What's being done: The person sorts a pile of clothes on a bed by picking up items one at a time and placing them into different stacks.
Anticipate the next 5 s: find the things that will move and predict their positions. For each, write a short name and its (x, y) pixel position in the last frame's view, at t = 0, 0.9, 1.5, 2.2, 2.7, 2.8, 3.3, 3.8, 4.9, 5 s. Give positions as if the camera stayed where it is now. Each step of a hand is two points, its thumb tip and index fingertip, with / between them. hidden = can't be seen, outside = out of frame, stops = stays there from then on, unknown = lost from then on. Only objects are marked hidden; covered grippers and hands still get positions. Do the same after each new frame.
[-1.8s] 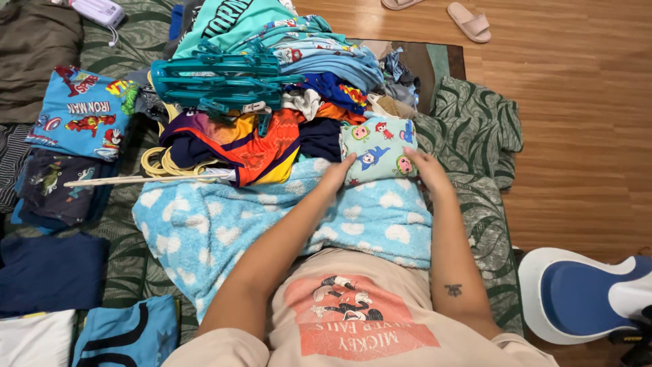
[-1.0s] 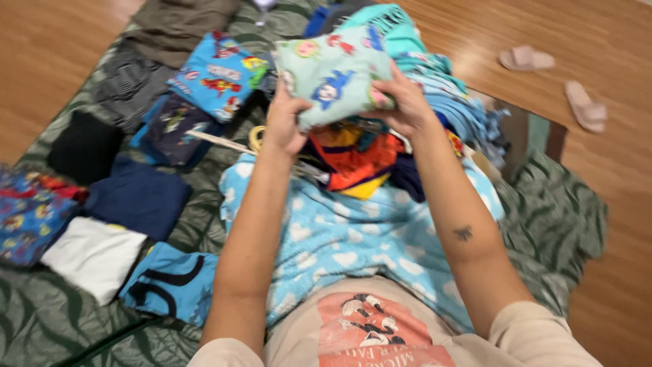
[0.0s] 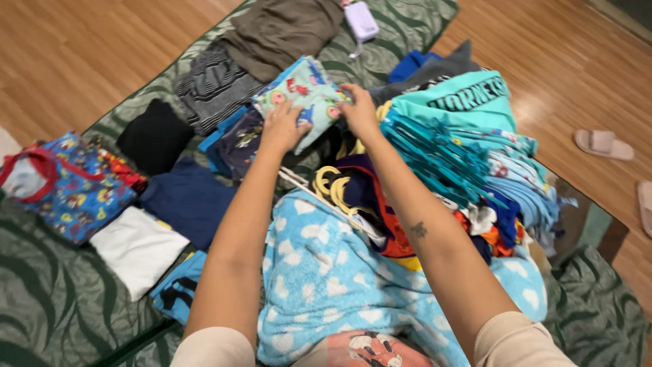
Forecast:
mint green cartoon-print garment: (304, 102) (313, 117) stops
teal plastic clip hanger: (438, 158) (455, 190) (478, 203) (468, 187) (488, 196) (480, 191) (505, 216) stops
turquoise Doraemon tank top: (504, 148) (504, 148) (504, 148) (504, 148) (527, 169) (527, 169) (517, 158) (515, 195) (500, 210) (501, 211)
left hand: (309, 126)/(300, 102) (417, 130)/(412, 113) (415, 137)/(419, 108) (411, 121)/(410, 101) (458, 135)/(473, 113) (445, 140)/(458, 125) (447, 124)/(471, 105) (447, 212)/(445, 206) (389, 210)/(404, 200) (389, 209)/(398, 202)
right hand: (340, 104)/(342, 87) (483, 183)/(478, 163) (478, 153)/(487, 125) (488, 145)/(490, 147) (488, 154)/(488, 155) (491, 155)/(490, 155) (525, 163)/(525, 161) (471, 217)/(477, 211) (578, 222)/(578, 223) (577, 233)/(577, 232)

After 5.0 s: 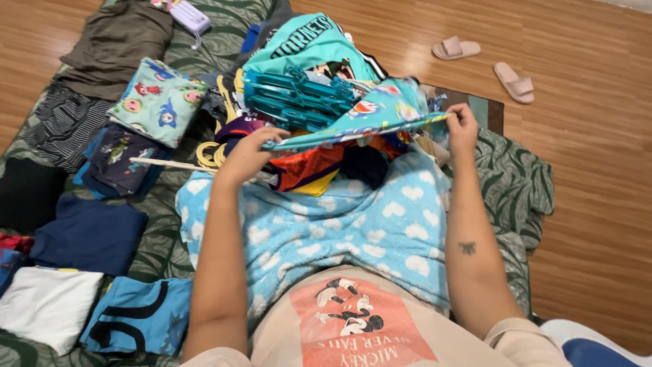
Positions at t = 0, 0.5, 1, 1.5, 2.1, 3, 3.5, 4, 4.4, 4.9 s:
turquoise Doraemon tank top: (369, 117) (362, 166) (374, 100) (347, 167) (364, 185) (333, 168) (325, 164) (319, 162) (316, 160) (330, 163)
left hand: (278, 155)/(282, 145) (270, 178)/(283, 170) (261, 77)/(264, 65) (252, 140)/(254, 140) (292, 192)/(274, 189) (152, 136)/(171, 156) (212, 137)/(219, 138) (203, 150)/(204, 157) (212, 149)/(202, 147) (356, 134)/(356, 129)
right hand: (447, 115)/(446, 114) (438, 192)/(435, 186) (507, 91)/(509, 78) (437, 208)/(432, 201) (446, 180)/(444, 185) (496, 145)/(488, 150) (433, 143)/(428, 138) (426, 136)/(429, 127) (426, 141)/(432, 136) (436, 139)/(433, 134)

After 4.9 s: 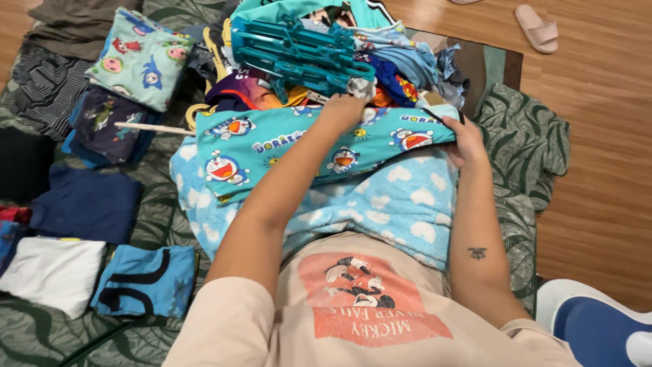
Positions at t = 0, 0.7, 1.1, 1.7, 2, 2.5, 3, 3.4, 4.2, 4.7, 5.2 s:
turquoise Doraemon tank top: (331, 145) (303, 140) (303, 138) (319, 140) (326, 136) (399, 95) (466, 37) (440, 131) (442, 150) (410, 140) (404, 143)
left hand: (360, 113)/(360, 108) (355, 86)/(355, 84) (360, 90)/(355, 86) (367, 104)/(358, 94) (369, 92)/(363, 90) (418, 10)/(419, 15) (462, 9)/outside (419, 160)/(423, 153) (431, 180)/(431, 153) (386, 146)/(378, 143) (380, 144)/(383, 130)
right hand: (447, 119)/(444, 113) (376, 141)/(379, 137) (373, 142)/(374, 145) (377, 144)/(371, 142) (385, 137)/(380, 132) (490, 34)/(478, 35) (545, 21)/(546, 17) (485, 156)/(485, 133) (494, 152)/(495, 131) (434, 125)/(449, 117) (433, 138)/(424, 133)

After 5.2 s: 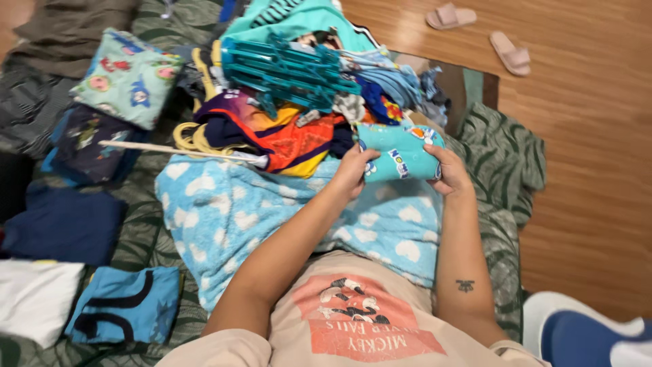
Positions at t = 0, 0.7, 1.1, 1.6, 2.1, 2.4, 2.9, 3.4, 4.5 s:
turquoise Doraemon tank top: (399, 153) (190, 109) (140, 56) (158, 74) (128, 74) (141, 79) stops
light blue Paw Patrol tank top: (375, 67) (375, 67) (375, 67) (375, 67) (375, 67) (375, 67) (373, 80) (397, 83) (388, 76)
left hand: (377, 152)/(379, 140) (171, 134)/(145, 102) (128, 91)/(84, 66) (185, 110)/(166, 73) (168, 86)/(167, 75) (219, 62)/(230, 52) (335, 72)/(334, 77) (331, 76)/(333, 68) (330, 65)/(338, 50)
right hand: (426, 146)/(418, 143) (209, 93)/(207, 83) (173, 53)/(165, 48) (195, 89)/(192, 80) (203, 97)/(194, 87) (329, 77)/(323, 71) (388, 85)/(385, 96) (351, 80)/(352, 72) (404, 65)/(407, 66)

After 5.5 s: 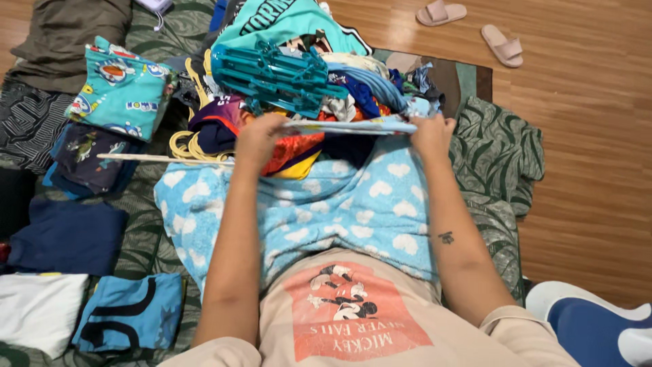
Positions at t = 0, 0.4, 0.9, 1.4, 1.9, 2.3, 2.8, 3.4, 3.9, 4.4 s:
light blue Paw Patrol tank top: (357, 126) (330, 140) (350, 153) (352, 153) (348, 155) (355, 143) (346, 139) (310, 124) (307, 142) (320, 89)
left hand: (283, 131)/(287, 121) (219, 119)/(225, 105) (339, 198)/(323, 193) (330, 201)/(322, 199) (333, 195)/(329, 195) (288, 144)/(299, 146) (291, 140)/(297, 137) (198, 85)/(206, 86) (181, 123)/(189, 125) (152, 55)/(161, 59)
right hand: (416, 132)/(410, 123) (382, 184)/(380, 165) (416, 151)/(421, 150) (437, 140)/(433, 144) (434, 146)/(431, 139) (438, 140)/(440, 113) (433, 114)/(431, 103) (408, 158)/(402, 155) (399, 148)/(411, 144) (504, 61)/(496, 54)

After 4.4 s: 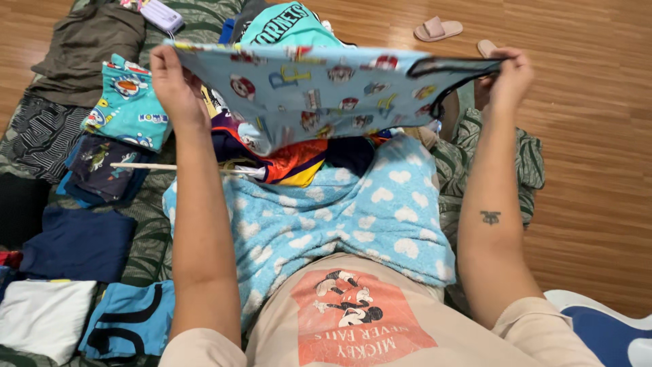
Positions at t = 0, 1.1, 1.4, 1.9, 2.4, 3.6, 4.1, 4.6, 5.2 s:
light blue Paw Patrol tank top: (326, 92) (327, 164) (326, 167) (330, 161) (334, 166) (386, 172) (395, 164) (401, 135) (443, 64)
left hand: (168, 54)/(176, 58) (236, 151)/(234, 151) (234, 155)/(231, 147) (251, 122)/(248, 121) (282, 143)/(277, 130) (384, 136)/(380, 133) (396, 112)/(401, 126) (402, 68)/(413, 86) outside
right hand: (504, 64)/(497, 58) (408, 151)/(410, 143) (370, 153)/(377, 153) (382, 133)/(384, 131) (370, 145)/(367, 137) (441, 172)/(438, 186) (457, 148)/(449, 141) (457, 94)/(455, 77) (516, 28)/(520, 18)

